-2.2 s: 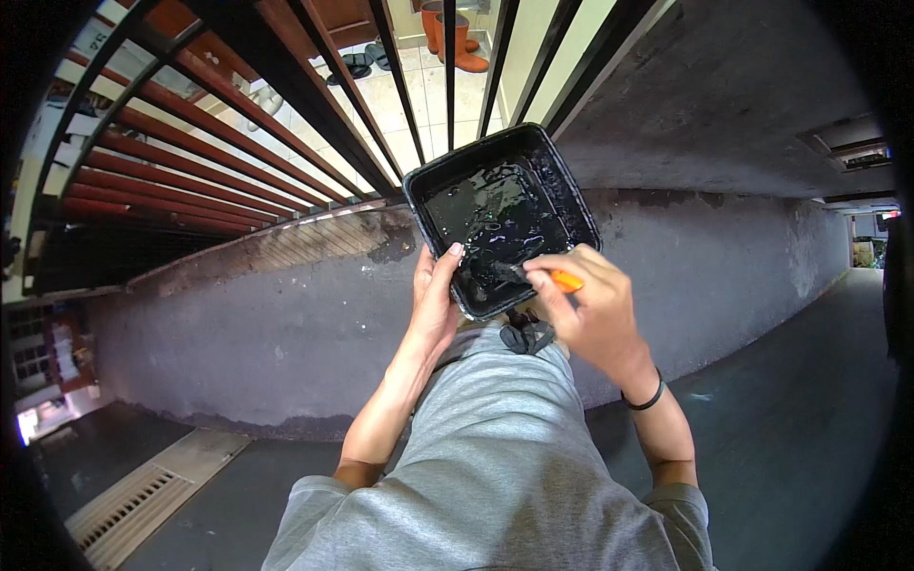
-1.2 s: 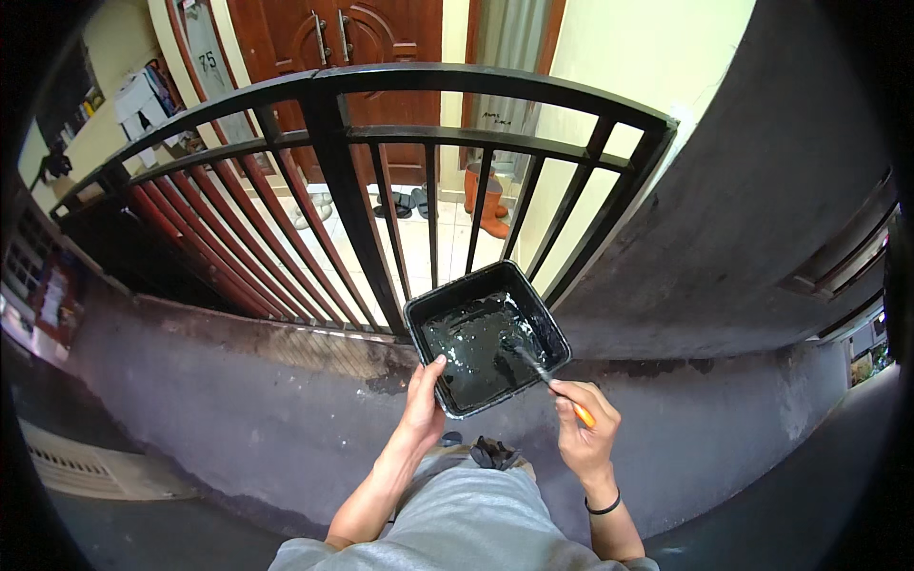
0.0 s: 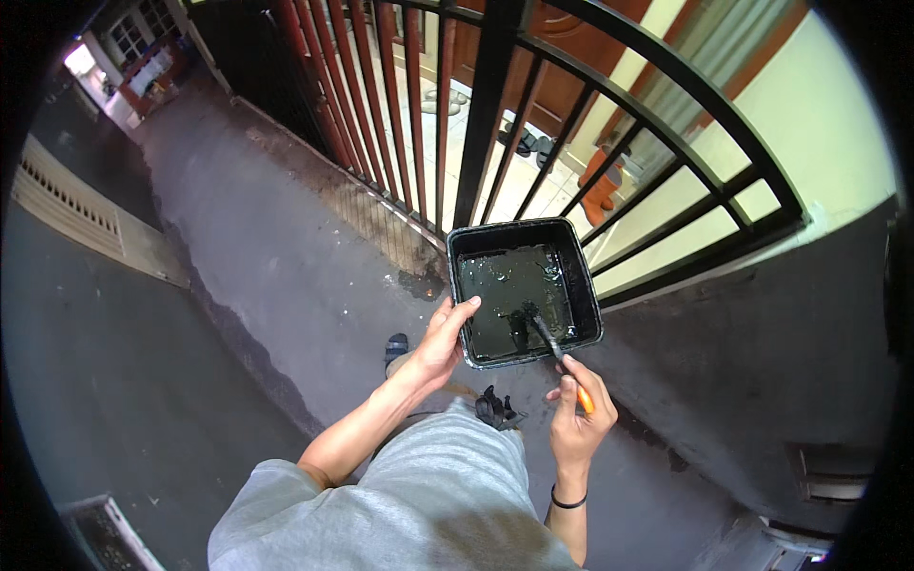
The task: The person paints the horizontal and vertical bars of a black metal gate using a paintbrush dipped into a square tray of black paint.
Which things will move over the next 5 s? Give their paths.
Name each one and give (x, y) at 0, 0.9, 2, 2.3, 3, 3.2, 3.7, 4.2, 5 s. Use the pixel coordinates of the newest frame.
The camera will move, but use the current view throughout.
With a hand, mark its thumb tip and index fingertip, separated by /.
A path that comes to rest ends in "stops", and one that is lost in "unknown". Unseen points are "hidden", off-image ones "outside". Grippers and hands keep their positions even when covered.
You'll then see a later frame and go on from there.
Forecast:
square black paint tray: (523, 293) (310, 150) (241, 80) (241, 74) (235, 60) stops
black paintbrush with orange-tipped handle: (560, 357) (323, 169) (265, 60) (243, 55) (225, 50) (221, 44) (220, 53) outside outside
left hand: (475, 301)/(483, 294) (275, 164)/(290, 165) (218, 92)/(226, 94) (217, 84)/(227, 83) (217, 64)/(229, 63) (217, 63)/(230, 61) (217, 62)/(228, 59) (216, 60)/(228, 59) (208, 63)/(221, 62)
right hand: (567, 377)/(568, 360) (327, 176)/(332, 169) (275, 47)/(274, 55) (245, 48)/(251, 52) (219, 52)/(226, 50) (220, 47)/(223, 39) (211, 65)/(213, 53) outside outside

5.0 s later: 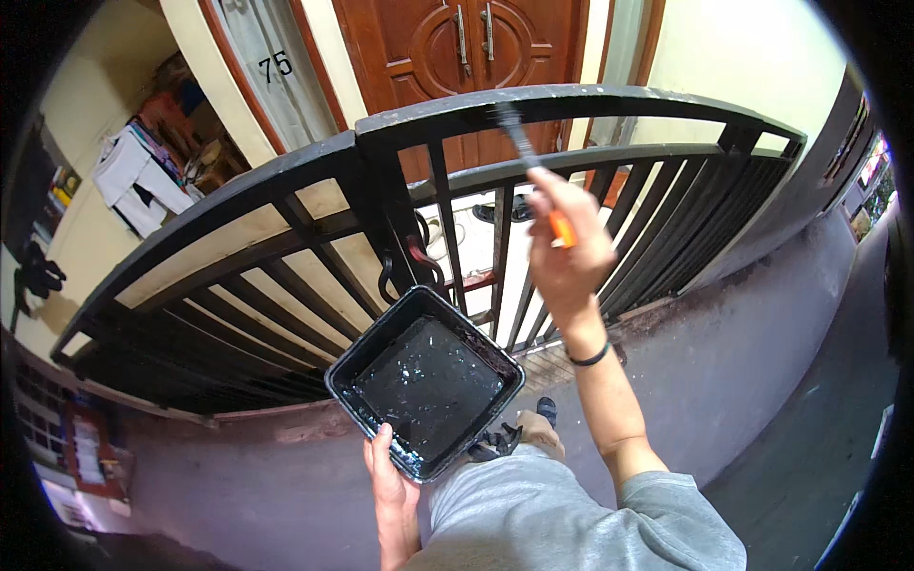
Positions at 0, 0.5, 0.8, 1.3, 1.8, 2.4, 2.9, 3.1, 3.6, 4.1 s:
square black paint tray: (424, 383) (447, 378) (464, 379) (525, 338) (564, 315) (594, 294) (568, 321) (554, 328) (450, 381) (398, 408)
black paintbrush with orange-tipped handle: (534, 168) (694, 153) (551, 172) (699, 145) (770, 158) (778, 158) (657, 151) (709, 138) (516, 170) (613, 172)
left hand: (385, 428)/(390, 403) (398, 423)/(408, 399) (417, 422)/(422, 396) (478, 374)/(481, 355) (531, 351)/(529, 335) (571, 325)/(564, 312) (548, 353)/(543, 339) (526, 369)/(520, 354) (410, 425)/(409, 404) (358, 448)/(363, 427)
right hand: (532, 197)/(538, 174) (707, 170)/(705, 156) (556, 201)/(563, 175) (698, 160)/(701, 151) (779, 169)/(775, 162) (786, 167)/(782, 160) (663, 172)/(665, 155) (731, 148)/(721, 140) (511, 191)/(515, 174) (629, 192)/(630, 176)

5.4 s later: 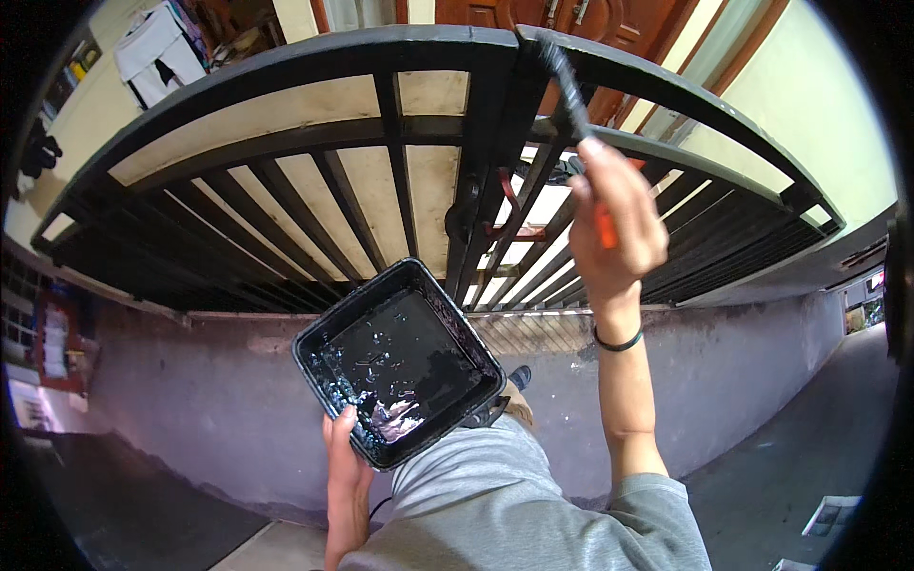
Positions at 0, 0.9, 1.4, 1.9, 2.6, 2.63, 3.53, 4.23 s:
square black paint tray: (398, 363) (407, 361) (427, 352) (417, 356) (416, 354) (416, 353) (415, 348) (484, 341)
black paintbrush with orange-tipped handle: (581, 133) (624, 136) (624, 10) outside outside outside outside outside
left hand: (348, 407)/(352, 382) (353, 400)/(360, 375) (373, 394)/(380, 367) (361, 395)/(370, 367) (362, 393)/(369, 364) (363, 393)/(369, 364) (360, 390)/(366, 364) (424, 375)/(429, 348)
right hand: (568, 172)/(588, 145) (640, 158)/(641, 135) outside outside outside outside outside outside/(695, 2)

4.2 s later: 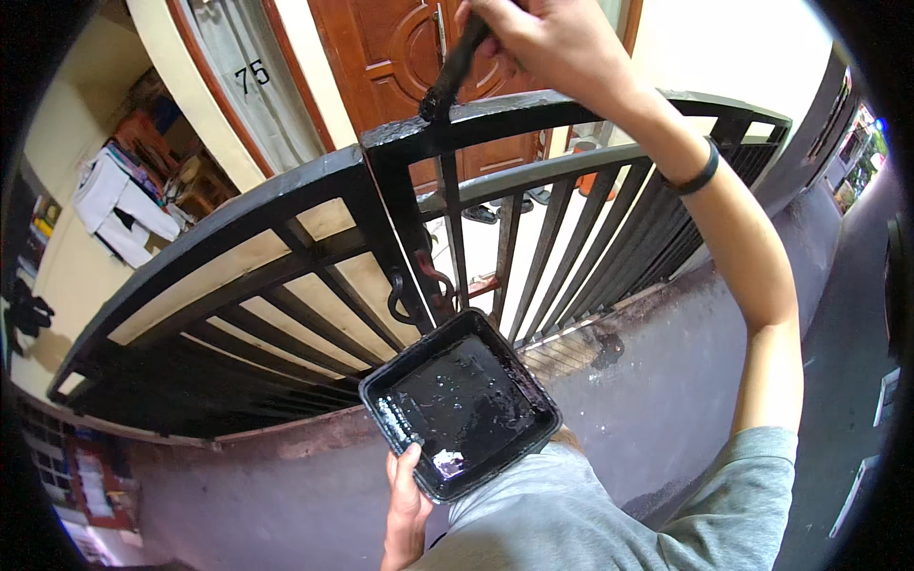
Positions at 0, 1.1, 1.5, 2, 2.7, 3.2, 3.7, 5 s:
square black paint tray: (460, 404) (531, 367) (524, 377) (526, 373) (551, 356) (602, 322) (650, 303) (593, 313)
black paintbrush with orange-tipped handle: (464, 46) (588, 51) (498, 31) (452, 36) (614, 43) (748, 195) (711, 289) (677, 293)
left hand: (415, 448)/(416, 423) (486, 401)/(485, 378) (477, 410)/(477, 390) (483, 408)/(480, 386) (509, 385)/(504, 363) (571, 348)/(560, 323) (625, 322)/(610, 306) (560, 334)/(550, 315)
right hand: outside/(502, 24) (593, 6)/(602, 28) (504, 4)/(509, 24) (445, 13)/(450, 23) (621, 19)/(616, 38) (776, 175)/(757, 173) (718, 282)/(718, 284) (728, 271)/(708, 279)

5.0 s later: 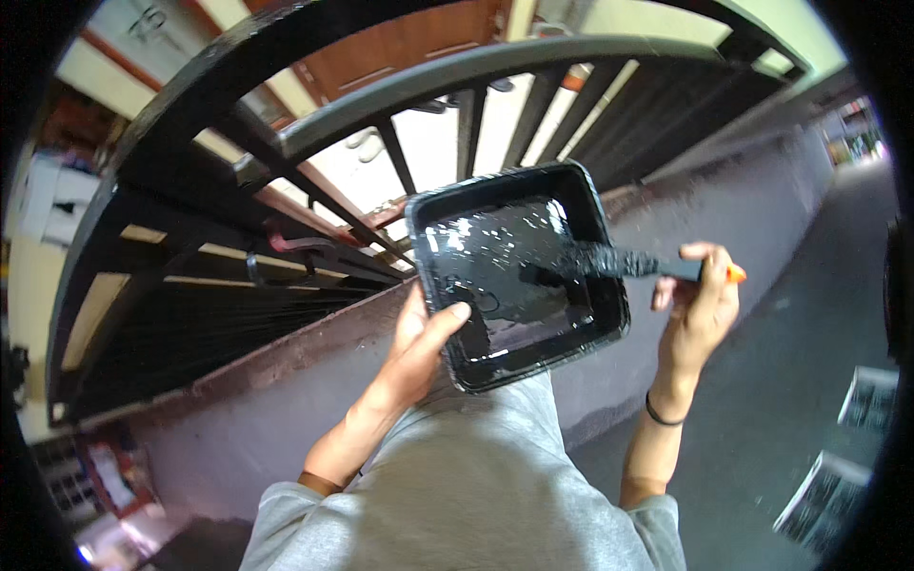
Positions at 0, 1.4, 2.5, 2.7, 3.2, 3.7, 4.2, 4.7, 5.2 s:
square black paint tray: (517, 274) (540, 245) (600, 229) (624, 223) (652, 212) (689, 204) (737, 203) (747, 188) (729, 176)
black paintbrush with orange-tipped handle: (640, 266) outside outside outside outside (832, 99) (801, 212) (794, 194) (798, 26)
left hand: (464, 309)/(460, 271) (492, 283)/(484, 248) (556, 253)/(550, 222) (580, 245)/(571, 219) (619, 225)/(610, 203) (662, 201)/(652, 184) (719, 198)/(706, 190) (733, 196)/(719, 184) (715, 190)/(696, 171)

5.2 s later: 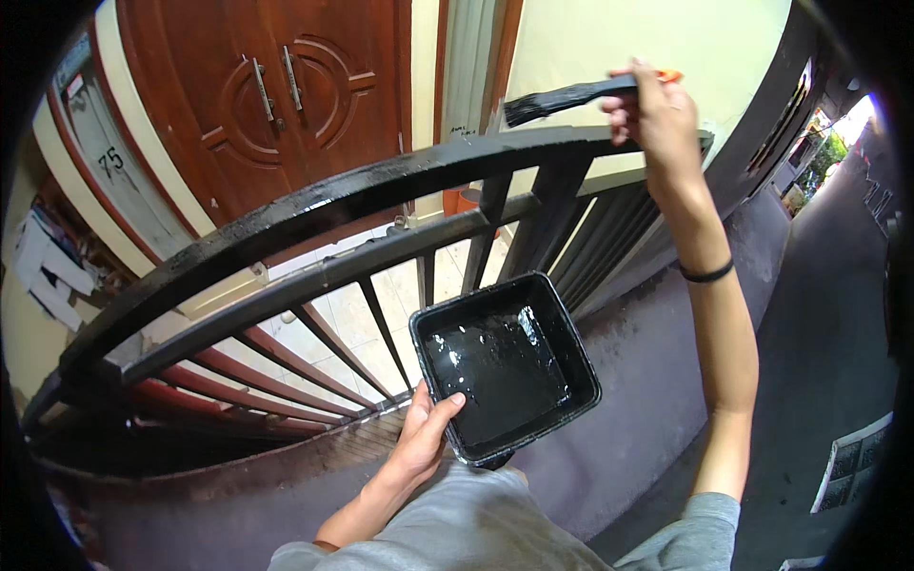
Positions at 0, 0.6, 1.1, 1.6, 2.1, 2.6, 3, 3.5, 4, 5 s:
square black paint tray: (504, 367) (482, 371) (468, 379) (441, 385) (420, 399) (400, 399) (401, 405) (411, 403) (416, 395) (403, 415)
black paintbrush with orange-tipped handle: (591, 93) (473, 84) (490, 140) (461, 242) (580, 189) (611, 197) (579, 202) (614, 99) (584, 89) (522, 219)
left hand: (462, 396)/(457, 371) (434, 388)/(439, 359) (416, 391)/(427, 363) (387, 404)/(396, 379) (367, 430)/(378, 410) (349, 444)/(359, 420) (356, 450)/(361, 425) (368, 448)/(371, 422) (371, 444)/(372, 414) (361, 464)/(368, 442)
right hand: (637, 65)/(609, 82) (488, 28)/(491, 70) (531, 93)/(518, 117) (501, 243)/(497, 232) (600, 214)/(591, 204) (627, 209)/(612, 196) (602, 221)/(590, 207) (644, 74)/(634, 86) (595, 40)/(595, 68) (532, 237)/(535, 220)

